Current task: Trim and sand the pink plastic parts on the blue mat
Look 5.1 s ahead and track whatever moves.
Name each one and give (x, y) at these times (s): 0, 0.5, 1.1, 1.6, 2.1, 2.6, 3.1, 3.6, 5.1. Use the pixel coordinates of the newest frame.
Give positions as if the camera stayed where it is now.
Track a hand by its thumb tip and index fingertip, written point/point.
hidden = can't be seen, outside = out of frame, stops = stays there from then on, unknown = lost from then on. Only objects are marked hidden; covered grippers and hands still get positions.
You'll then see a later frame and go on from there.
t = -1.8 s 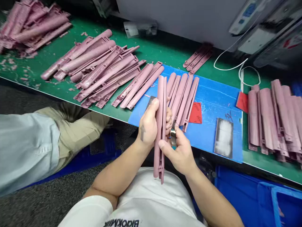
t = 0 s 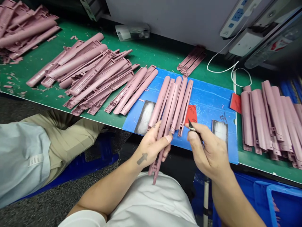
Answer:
small trimming knife: (193, 129) (177, 117) (173, 138) (208, 114) (199, 98) (252, 124) (195, 149) (190, 158) (179, 162)
long pink hinged plastic shell: (165, 131) (168, 131) (169, 129) (198, 130) (190, 106) (191, 98) stops
long pink hinged plastic shell: hidden hidden hidden hidden hidden (248, 117) (181, 131) (167, 131) (158, 131)
left hand: (173, 134)/(170, 133) (175, 136)/(172, 135) (175, 136)/(173, 132) (180, 145)/(182, 122) (172, 131)/(180, 119) (187, 128)/(192, 122) (188, 109)/(189, 107) (173, 110)/(178, 110) (150, 102)/(167, 108)
right hand: (190, 134)/(185, 129) (187, 124)/(181, 115) (182, 141)/(176, 134) (197, 115)/(202, 126) (200, 98)/(202, 102) (249, 125)/(259, 130) (180, 147)/(180, 145) (171, 153)/(167, 149) (162, 155)/(161, 153)

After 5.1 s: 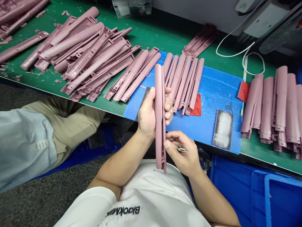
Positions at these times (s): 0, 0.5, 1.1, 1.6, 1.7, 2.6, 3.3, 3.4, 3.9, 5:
small trimming knife: (181, 149) (175, 126) (174, 131) (173, 154) (174, 156) (177, 158) (189, 135) (193, 135) (189, 131) (238, 126)
long pink hinged plastic shell: (160, 117) (159, 121) (160, 121) (161, 119) (161, 120) (161, 108) (163, 94) (162, 94) (161, 93) (218, 97)
long pink hinged plastic shell: (252, 105) (252, 105) (252, 105) (252, 105) (252, 105) (252, 105) (252, 105) (252, 105) (252, 105) (227, 111)
left hand: (153, 85)/(171, 92) (155, 83)/(171, 95) (156, 85)/(171, 96) (156, 84)/(172, 95) (156, 85)/(172, 95) (153, 73)/(170, 84) (152, 60)/(168, 71) (151, 58)/(167, 70) (150, 57)/(166, 70) (191, 108)/(191, 94)
right hand: (164, 142)/(162, 140) (178, 128)/(173, 124) (178, 132)/(175, 129) (177, 153)/(173, 150) (177, 157)/(173, 154) (166, 148)/(164, 148) (173, 127)/(165, 130) (174, 127)/(167, 129) (173, 126)/(175, 132) (223, 115)/(222, 124)

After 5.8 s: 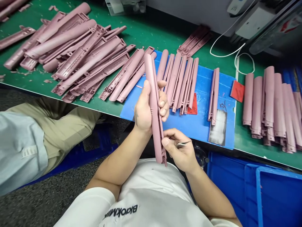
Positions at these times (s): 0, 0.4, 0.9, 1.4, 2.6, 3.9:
small trimming knife: (182, 144) (175, 145) (172, 122) (168, 125) (169, 151) (182, 148)
long pink hinged plastic shell: (155, 110) (154, 110) (156, 117) (157, 117) (156, 115) (168, 115)
left hand: (144, 78)/(166, 84) (144, 79)/(162, 88) (152, 81)/(165, 96) (151, 78)/(165, 96) (147, 77)/(162, 91) (171, 91)/(164, 96)
right hand: (162, 140)/(160, 139) (162, 145)/(162, 135) (174, 126)/(169, 121) (173, 128)/(166, 124) (158, 165)/(162, 152) (168, 146)/(159, 143)

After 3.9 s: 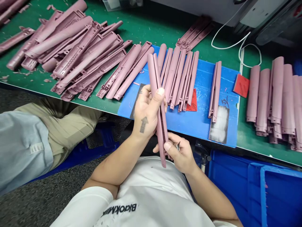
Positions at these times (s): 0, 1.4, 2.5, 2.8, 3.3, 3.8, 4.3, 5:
small trimming knife: (178, 146) (167, 148) (175, 148) (176, 148) (188, 145) (175, 155) (179, 126) (173, 101)
long pink hinged plastic shell: (158, 110) (158, 113) (161, 107) (161, 106) (176, 103) (159, 123) (159, 127) (161, 128)
left hand: (165, 85)/(159, 91) (162, 78)/(170, 92) (154, 73)/(171, 81) (156, 78)/(172, 84) (174, 125)/(178, 106) (149, 79)/(168, 91) (153, 84)/(171, 100) (160, 84)/(172, 101)
right hand: (164, 144)/(155, 141) (174, 145)/(165, 143) (156, 146)/(163, 145) (156, 146)/(165, 145) (171, 139)/(176, 141) (160, 157)/(159, 156) (177, 128)/(174, 123) (179, 106)/(173, 100)

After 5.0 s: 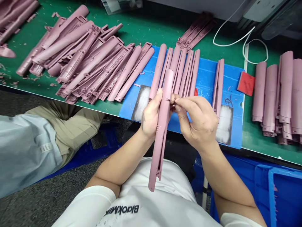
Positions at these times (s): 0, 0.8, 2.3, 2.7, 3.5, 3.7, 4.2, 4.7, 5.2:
small trimming knife: (173, 102) (187, 86) (168, 137) (165, 145) (184, 156) (177, 143) (203, 93) (273, 102) (230, 139)
long pink hinged plastic shell: (161, 129) (160, 133) (161, 126) (161, 125) (160, 118) (164, 122) (194, 92) (203, 81) (203, 81)
long pink hinged plastic shell: hidden hidden hidden hidden hidden hidden hidden (271, 99) (216, 96)
left hand: (159, 85)/(171, 102) (161, 88)/(175, 110) (161, 88)/(172, 104) (160, 81)/(173, 104) (152, 72)/(169, 94) (160, 73)/(177, 94) (188, 115)/(200, 97) (211, 125)/(220, 115) (228, 88)/(212, 86)
right hand: (179, 107)/(172, 101) (193, 89)/(184, 88) (175, 138)/(168, 139) (173, 147)/(166, 145) (170, 163)/(171, 155) (164, 142)/(170, 135) (208, 89)/(213, 95) (274, 102)/(277, 108) (220, 126)/(208, 123)

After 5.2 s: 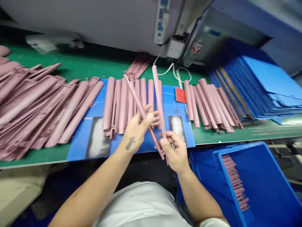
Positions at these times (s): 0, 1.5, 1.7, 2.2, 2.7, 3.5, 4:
small trimming knife: (173, 146) (136, 143) (136, 145) (135, 161) (136, 182) (137, 168) (131, 144)
long pink hinged plastic shell: (153, 117) hidden (123, 144) (122, 142) (120, 139) (118, 144) (123, 143)
right hand: (161, 139)/(158, 137) (142, 143)/(135, 141) (142, 144)/(135, 143) (141, 159)/(134, 159) (141, 180)/(134, 181) (124, 173)/(129, 174) (136, 146)/(131, 145)

